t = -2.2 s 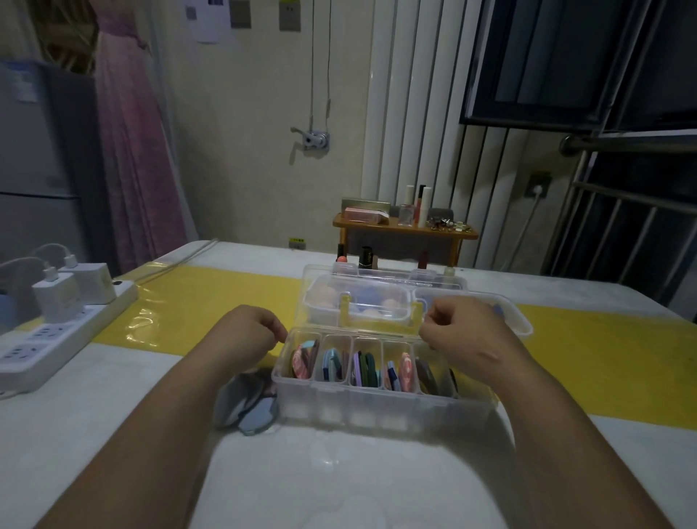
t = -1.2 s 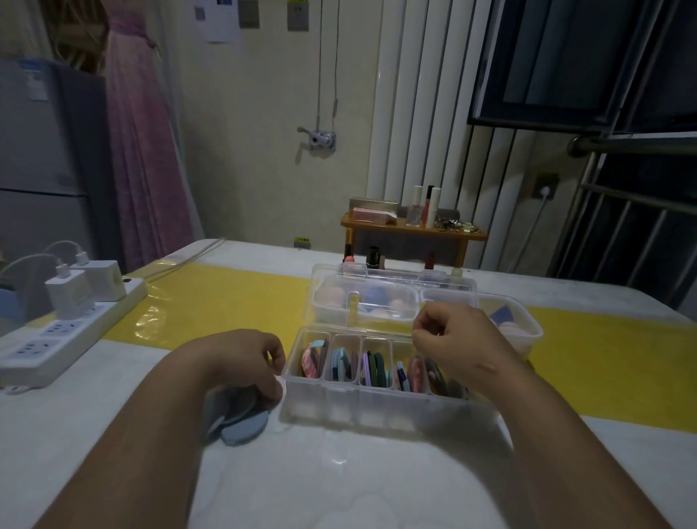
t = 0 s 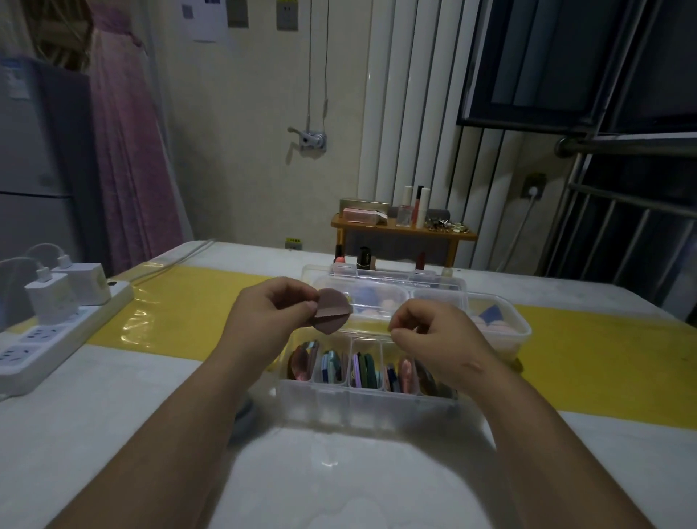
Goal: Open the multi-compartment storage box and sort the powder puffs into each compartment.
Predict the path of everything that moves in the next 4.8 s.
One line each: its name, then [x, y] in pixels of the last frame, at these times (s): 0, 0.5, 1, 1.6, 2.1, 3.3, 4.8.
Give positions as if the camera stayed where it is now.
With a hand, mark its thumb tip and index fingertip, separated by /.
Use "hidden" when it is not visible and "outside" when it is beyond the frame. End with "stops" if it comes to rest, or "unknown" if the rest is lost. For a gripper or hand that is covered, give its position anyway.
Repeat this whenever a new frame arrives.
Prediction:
round mauve-brown powder puff: [330, 311] [355, 317] [442, 342] [464, 379] [469, 381] [461, 380] hidden
left hand: [310, 307]/[316, 297] [333, 315]/[338, 305] [302, 323]/[319, 312] [297, 330]/[313, 320] [300, 328]/[313, 319] [298, 329]/[312, 318] [289, 326]/[305, 316]
right hand: [391, 326]/[383, 328] [382, 317]/[365, 310] [441, 308]/[441, 317] [447, 346]/[445, 353] [457, 354]/[452, 356] [459, 349]/[447, 353] [398, 328]/[390, 319]

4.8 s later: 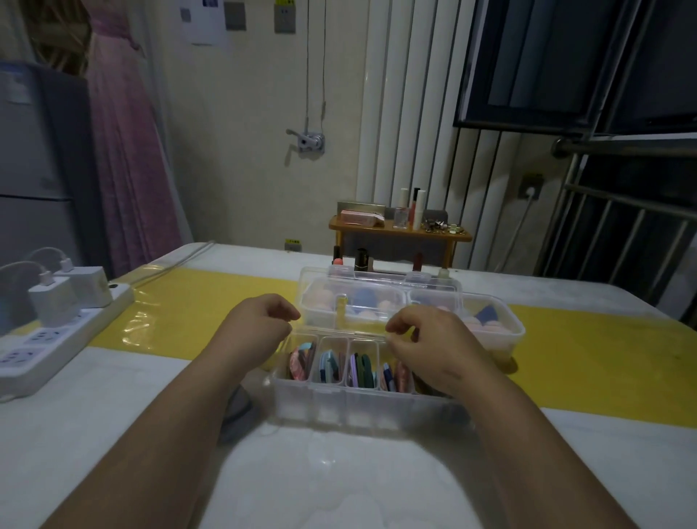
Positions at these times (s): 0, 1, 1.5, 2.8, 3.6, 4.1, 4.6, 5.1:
gray-blue powder puff: hidden [258, 376] [263, 378] [351, 330] [457, 355] [460, 388] stops
left hand: [283, 329]/[298, 319] [269, 390]/[260, 362] [267, 395]/[272, 354] [336, 322]/[340, 313] [299, 340]/[313, 333] [302, 340]/[313, 332] [303, 338]/[309, 334] [263, 334]/[280, 331]
right hand: [389, 330]/[381, 321] [383, 348]/[377, 339] [394, 351]/[386, 343] [372, 327]/[357, 326] [446, 317]/[455, 332] [451, 364]/[445, 365] [452, 365]/[448, 357] [418, 326]/[413, 334]

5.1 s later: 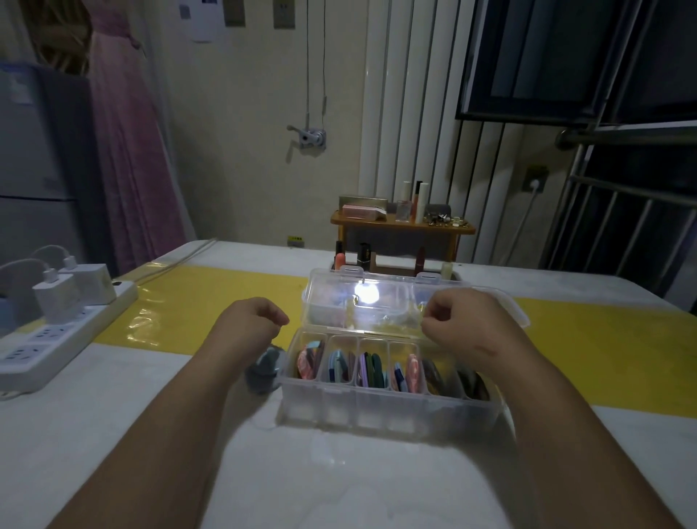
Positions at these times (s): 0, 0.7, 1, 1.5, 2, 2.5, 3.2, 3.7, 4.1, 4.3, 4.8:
teal powder puff with ribbon: [265, 365] [270, 367] [265, 358] [281, 304] [303, 284] [356, 315] [441, 342] [447, 372] [444, 376] stops
left hand: [268, 327]/[284, 324] [257, 351]/[278, 344] [250, 332]/[267, 327] [251, 313]/[267, 300] [279, 285]/[292, 280] [336, 312]/[348, 306] [305, 307]/[316, 303] [302, 309]/[314, 305] stops
right hand: [423, 318]/[418, 325] [397, 321]/[391, 324] [396, 321]/[390, 323] [405, 314]/[398, 315] [397, 310]/[388, 309] [375, 308]/[372, 299] [430, 317]/[427, 322] [429, 343]/[428, 346] [432, 349]/[430, 343] [429, 348]/[427, 346] [421, 350]/[417, 346]

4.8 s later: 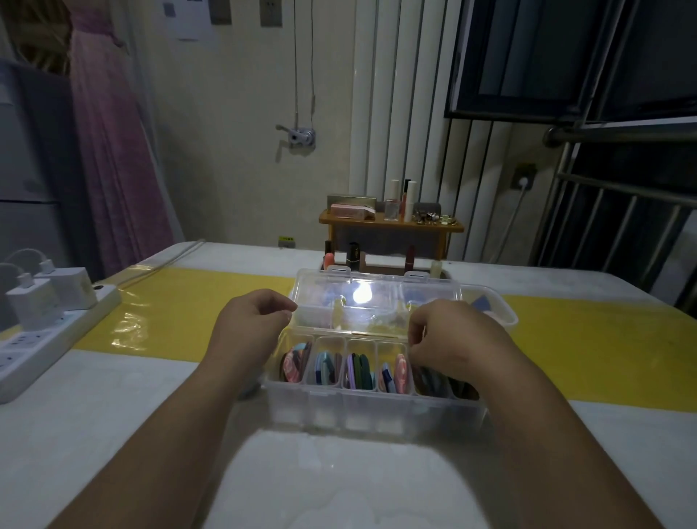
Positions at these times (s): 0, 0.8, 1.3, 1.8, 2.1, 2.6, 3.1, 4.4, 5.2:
round light blue powder puff: [246, 383] [246, 383] [246, 383] [248, 383] [250, 382] [250, 368] [258, 315] [363, 304] [397, 334]
left hand: [286, 309]/[298, 306] [274, 309]/[284, 305] [249, 342]/[271, 344] [254, 363]/[255, 362] [241, 363]/[249, 357] [242, 346]/[247, 339] [262, 307]/[264, 305] [343, 318]/[349, 312] [367, 363]/[400, 365]
right hand: [410, 350]/[406, 346] [425, 354]/[418, 332] [426, 349]/[417, 340] [416, 338]/[408, 338] [402, 325]/[393, 326] [391, 322]/[381, 324] [388, 320]/[378, 321] [375, 303]/[373, 296] [397, 317]/[390, 318]

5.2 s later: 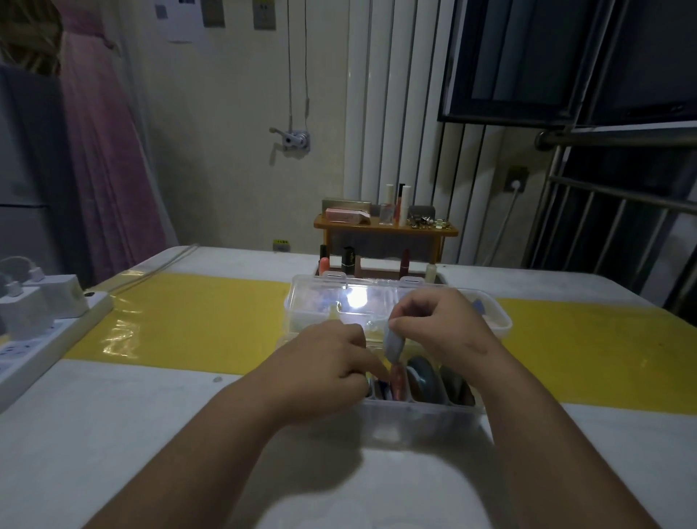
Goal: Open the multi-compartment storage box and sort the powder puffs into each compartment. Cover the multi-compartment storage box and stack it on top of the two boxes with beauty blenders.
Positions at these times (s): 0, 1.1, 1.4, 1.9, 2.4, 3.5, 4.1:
round light blue powder puff: [393, 340] [390, 378] [390, 382] [389, 385] [389, 373] stops
left hand: [364, 370]/[396, 371] [365, 376]/[392, 376] [365, 375]/[393, 377] [359, 375]/[393, 375] [296, 309]/[308, 286] [294, 284]/[296, 274] [287, 313]/[294, 327]
right hand: [392, 323]/[385, 324] [385, 352]/[380, 355] [384, 360]/[379, 359] [391, 367]/[386, 368] [409, 320]/[402, 319] [468, 263]/[460, 276] [463, 327]/[444, 336]

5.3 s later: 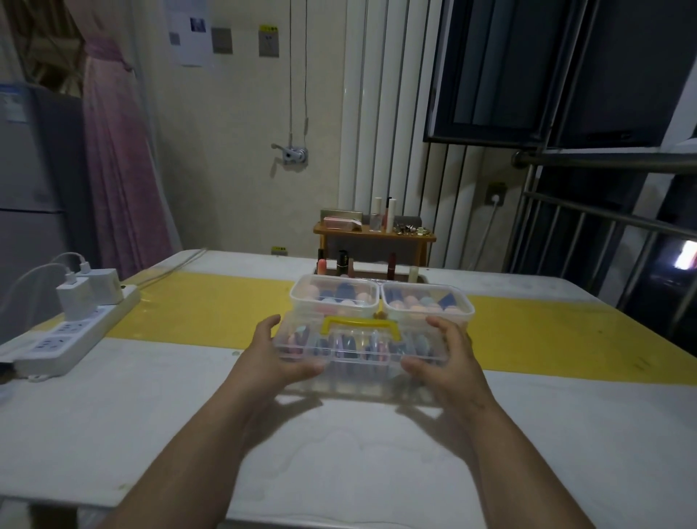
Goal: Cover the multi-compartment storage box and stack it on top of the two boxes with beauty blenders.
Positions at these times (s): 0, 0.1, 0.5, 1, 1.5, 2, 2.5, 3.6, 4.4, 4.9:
clear compartment storage box with yellow handle: [360, 353] [360, 353] [366, 328] [379, 285] [380, 267] [381, 271] [380, 272] [380, 273] [440, 277] [491, 281]
clear box of beauty blenders: [335, 297] [335, 297] [335, 297] [335, 297] [335, 297] [335, 297] [348, 284] [347, 291] [410, 298] [466, 301]
clear box of beauty blenders: [427, 304] [427, 304] [427, 304] [427, 304] [427, 304] [427, 304] [414, 294] [416, 297] [486, 303] [546, 309]
left hand: [324, 370]/[286, 315] [314, 378]/[298, 340] [315, 344]/[305, 315] [333, 297]/[321, 277] [339, 270]/[320, 262] [348, 280]/[318, 262] [342, 308]/[328, 277] [301, 291]/[310, 296] [356, 290]/[359, 289] [403, 293]/[402, 291]
right hand: [399, 360]/[423, 318] [398, 365]/[422, 320] [402, 338]/[428, 312] [415, 288]/[442, 266] [417, 270]/[433, 254] [412, 279]/[444, 252] [407, 317]/[433, 299] [408, 316]/[430, 299] [468, 321]/[486, 308] [522, 324]/[537, 311]

